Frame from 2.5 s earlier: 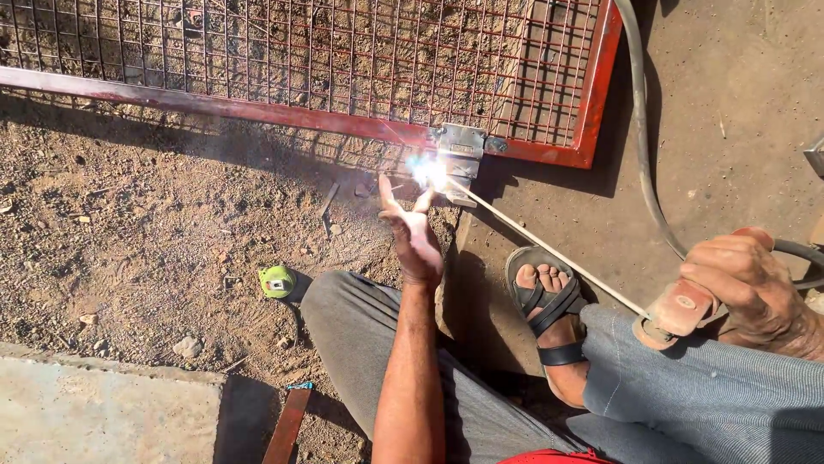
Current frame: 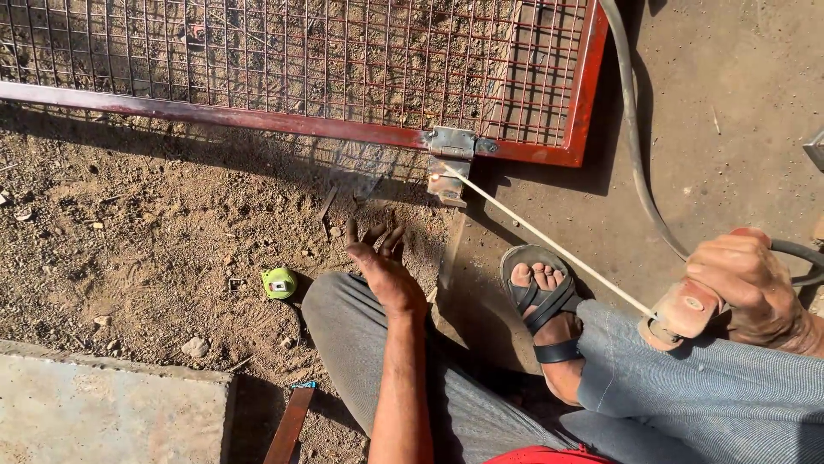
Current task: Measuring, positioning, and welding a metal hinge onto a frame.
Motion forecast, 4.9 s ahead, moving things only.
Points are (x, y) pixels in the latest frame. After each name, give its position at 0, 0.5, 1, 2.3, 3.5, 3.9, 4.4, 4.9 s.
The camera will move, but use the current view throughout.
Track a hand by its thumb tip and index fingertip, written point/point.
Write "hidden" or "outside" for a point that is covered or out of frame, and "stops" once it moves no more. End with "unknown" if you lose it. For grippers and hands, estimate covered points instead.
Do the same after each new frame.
left hand: (349, 252)/(351, 219) (355, 263)/(365, 237) (362, 263)/(376, 237) (599, 354)/(615, 307) (597, 368)/(621, 322) stops

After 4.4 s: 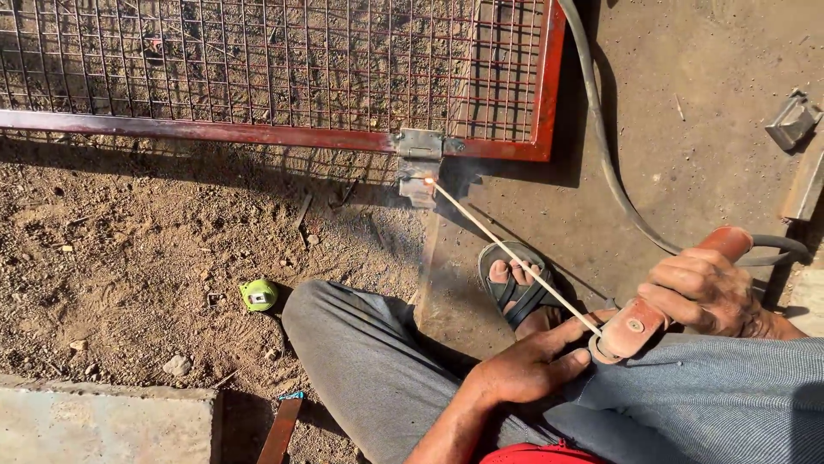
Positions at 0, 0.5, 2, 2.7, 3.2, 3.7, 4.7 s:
red welding electrode holder with rod: (645, 317) (640, 313) (669, 300) (730, 164) (727, 143) (753, 165) (668, 238)
left hand: (589, 363)/(613, 313) (588, 357)/(608, 311) (585, 362)/(602, 311) (571, 348)/(574, 294) (581, 322)/(581, 290) outside/(799, 288) (669, 332)/(642, 277)
right hand: (647, 321)/(643, 292) (640, 313)/(638, 287) (651, 297)/(662, 272) (713, 222)/(711, 171) (702, 205)/(707, 136) (726, 194)/(731, 144) (640, 299)/(664, 241)

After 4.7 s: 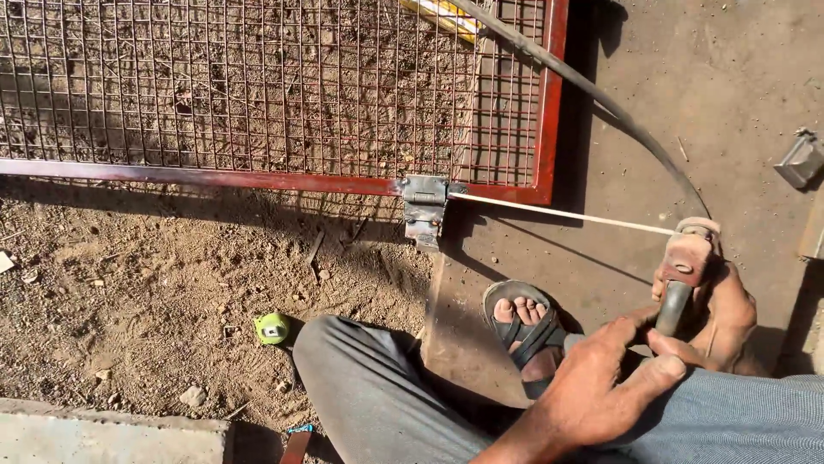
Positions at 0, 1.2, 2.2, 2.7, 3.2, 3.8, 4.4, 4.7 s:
red welding electrode holder with rod: (684, 268) (675, 270) (690, 274) (672, 272) (687, 274) (667, 271) (673, 274) (665, 273)
left hand: (679, 366)/(655, 308) (679, 379)/(644, 307) (686, 387)/(652, 311) (681, 387)/(642, 307) (685, 388)/(645, 310) (679, 387)/(638, 306) stops
right hand: (657, 329)/(681, 271) (649, 331)/(677, 260) (650, 332)/(687, 269) (643, 328)/(679, 273) (643, 329)/(678, 263) (640, 328)/(671, 274) (642, 332)/(676, 261) (637, 330)/(671, 253)

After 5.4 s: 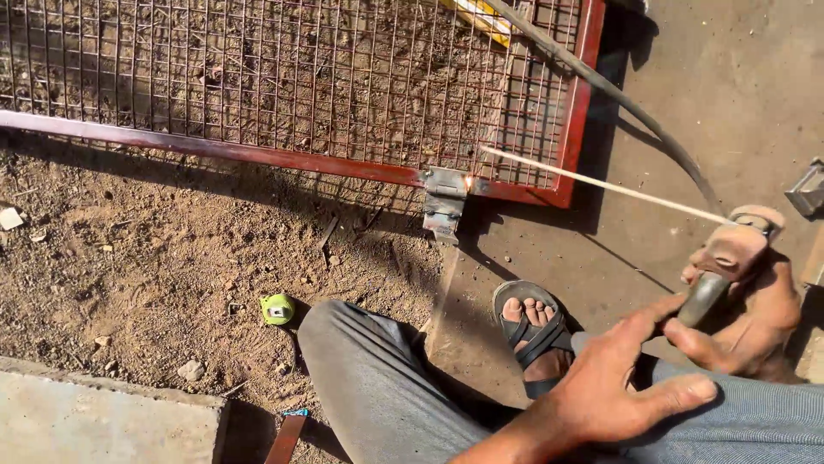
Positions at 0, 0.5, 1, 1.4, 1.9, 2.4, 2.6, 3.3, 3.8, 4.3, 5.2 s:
red welding electrode holder with rod: (727, 258) (718, 138) (717, 129) (727, 124) (711, 126) (701, 121) (696, 121) (708, 122) (696, 123) (808, 82) (706, 114)
left hand: (716, 394)/(671, 298) (563, 410)/(636, 233) (494, 410)/(612, 235) (490, 418)/(616, 237) (458, 409)/(612, 229) (441, 403)/(605, 229) (435, 401)/(604, 231) (418, 405)/(605, 239) (405, 396)/(590, 227) (395, 401)/(590, 230) (414, 398)/(584, 225)
right hand: (679, 323)/(723, 259) (693, 249)/(693, 100) (708, 251)/(701, 83) (706, 255)/(712, 64) (701, 253)/(707, 60) (702, 249)/(687, 57) (693, 251)/(683, 62) (698, 249)/(685, 61) (696, 248)/(686, 63) (783, 236)/(781, 66) (711, 245)/(682, 59)

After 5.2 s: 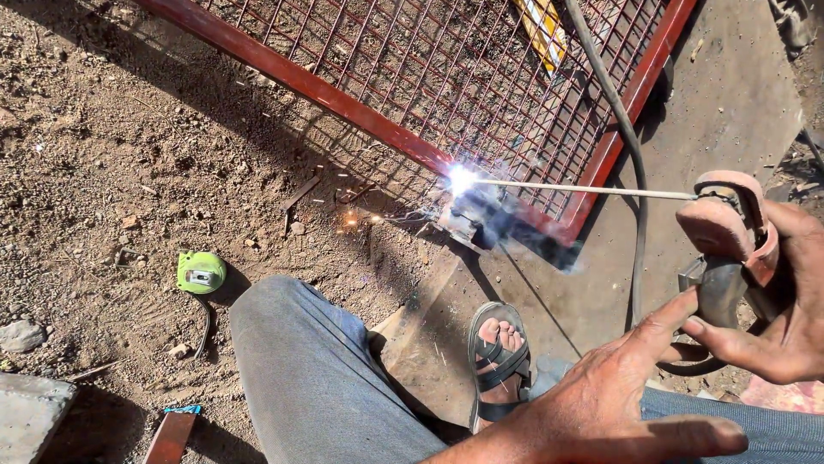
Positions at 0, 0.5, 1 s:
red welding electrode holder with rod: (725, 240) (754, 234) (731, 237)
left hand: (731, 436)/(680, 290) (735, 438)/(698, 292) (724, 425)/(695, 291)
right hand: (687, 322)/(727, 200) (705, 318)/(750, 213) (695, 324)/(745, 198)

